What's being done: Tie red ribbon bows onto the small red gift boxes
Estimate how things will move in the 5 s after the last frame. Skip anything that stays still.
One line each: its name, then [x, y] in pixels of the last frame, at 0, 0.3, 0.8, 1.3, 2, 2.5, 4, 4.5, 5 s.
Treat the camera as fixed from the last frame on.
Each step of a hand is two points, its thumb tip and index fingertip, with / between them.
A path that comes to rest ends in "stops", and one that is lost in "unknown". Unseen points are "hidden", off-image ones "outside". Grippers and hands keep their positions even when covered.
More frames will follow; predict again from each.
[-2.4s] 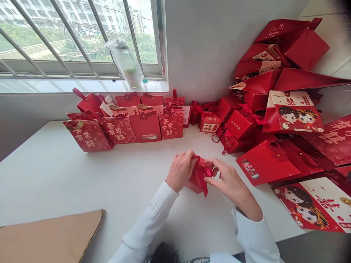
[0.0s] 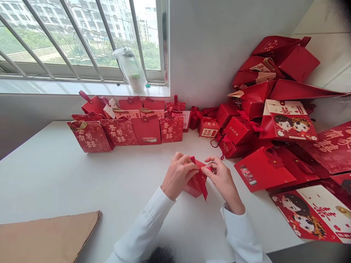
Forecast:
small red gift box with ribbon bow: [196, 180] [195, 181] [193, 180] [191, 177] [191, 177] [186, 185] hidden hidden hidden
left hand: [198, 167]/[200, 171] [197, 169]/[197, 175] [192, 160]/[190, 160] [185, 155]/[182, 165] [171, 179]/[171, 171] [189, 202]/[190, 158] unknown
right hand: [203, 166]/[205, 163] [201, 167]/[205, 161] [200, 167]/[204, 161] [206, 164]/[210, 158] [191, 191]/[212, 161] [202, 193]/[200, 158] unknown

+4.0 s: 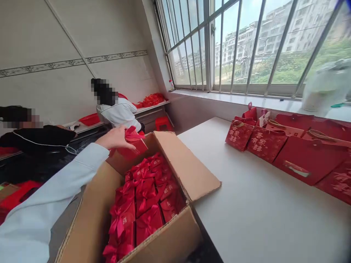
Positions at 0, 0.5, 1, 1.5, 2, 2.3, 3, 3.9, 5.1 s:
small red gift box with ribbon bow: [132, 144] [126, 175] hidden hidden hidden hidden hidden hidden hidden
left hand: [136, 148]/[130, 132] [133, 169]/[133, 167] unknown

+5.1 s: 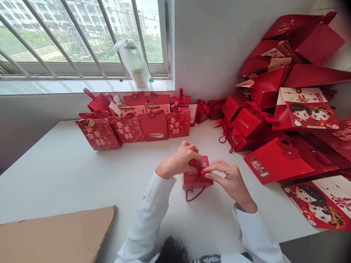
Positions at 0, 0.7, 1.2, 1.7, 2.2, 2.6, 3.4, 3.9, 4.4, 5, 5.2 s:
red and cream gift box with ribbon and cord handles: [197, 174] [196, 175] [197, 176] [201, 178] [202, 176] [204, 179] [219, 161] [210, 178] [208, 180] [207, 184] [208, 185]
left hand: [199, 172]/[200, 170] [197, 172]/[198, 169] [198, 174]/[198, 171] [197, 160]/[194, 164] [180, 144]/[180, 145] [201, 167]/[201, 171] [217, 170]/[210, 175] [200, 174]/[188, 177] [198, 173]/[190, 179] [204, 171]/[209, 177] [206, 172]/[209, 177]
right hand: [206, 174]/[202, 172] [205, 168]/[207, 176] [249, 153]/[246, 159] [314, 163]/[296, 178] [226, 169]/[227, 173] [212, 180]/[213, 182] [236, 158]/[232, 158] [226, 159]/[225, 167] [225, 173]/[224, 170] [216, 174]/[215, 179] [219, 174]/[216, 178]

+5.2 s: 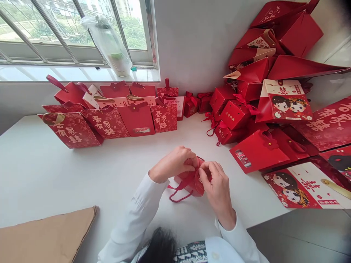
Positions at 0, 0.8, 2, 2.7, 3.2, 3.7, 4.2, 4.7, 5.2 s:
left hand: [191, 167]/[194, 172] [193, 165]/[189, 169] [193, 168]/[189, 174] [196, 165]/[192, 169] [199, 170]/[195, 172] [193, 165]/[194, 169] [193, 165]/[199, 168] [188, 163]/[196, 166] [191, 161]/[195, 165]
right hand: [204, 169]/[201, 172] [201, 170]/[199, 174] [202, 169]/[200, 172] [201, 170]/[197, 171] [203, 174]/[199, 176] [207, 173]/[206, 171] [209, 165]/[207, 166] [212, 168]/[213, 170] [218, 171]/[213, 176]

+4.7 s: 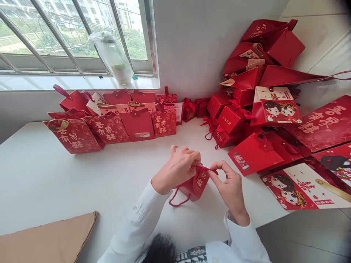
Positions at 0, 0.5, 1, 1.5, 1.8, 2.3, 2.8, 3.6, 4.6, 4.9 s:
left hand: [188, 166]/[195, 169] [190, 163]/[194, 168] [189, 165]/[194, 169] [191, 163]/[192, 170] [190, 163]/[191, 169] [191, 166]/[191, 171] [189, 182]/[184, 183] [171, 178]/[165, 186] [198, 166]/[200, 178] [189, 174]/[190, 187]
right hand: [210, 170]/[211, 172] [216, 173]/[211, 178] [212, 181]/[210, 178] [202, 173]/[206, 173] [202, 171]/[204, 163] [202, 172]/[204, 161] [202, 173]/[202, 162] [210, 173]/[209, 162] [205, 171]/[203, 169] [207, 169]/[206, 168]

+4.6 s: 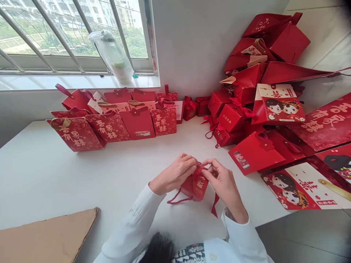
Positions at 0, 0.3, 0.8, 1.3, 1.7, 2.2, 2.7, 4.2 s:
red and cream gift box with ribbon and cord handles: [196, 183] [197, 185] [200, 182] [200, 181] [201, 185] [201, 187] [200, 185] [185, 175]
left hand: [196, 165]/[198, 176] [187, 172]/[188, 185] [181, 180]/[178, 189] [180, 185]/[175, 192] [202, 169]/[203, 173] [201, 169]/[199, 179] [197, 165]/[197, 177] [185, 162]/[188, 166]
right hand: [204, 169]/[203, 168] [206, 167]/[205, 167] [211, 169]/[210, 169] [212, 167]/[211, 167] [204, 172]/[205, 166] [207, 169]/[206, 168] [206, 166]/[205, 165] [192, 165]/[190, 170]

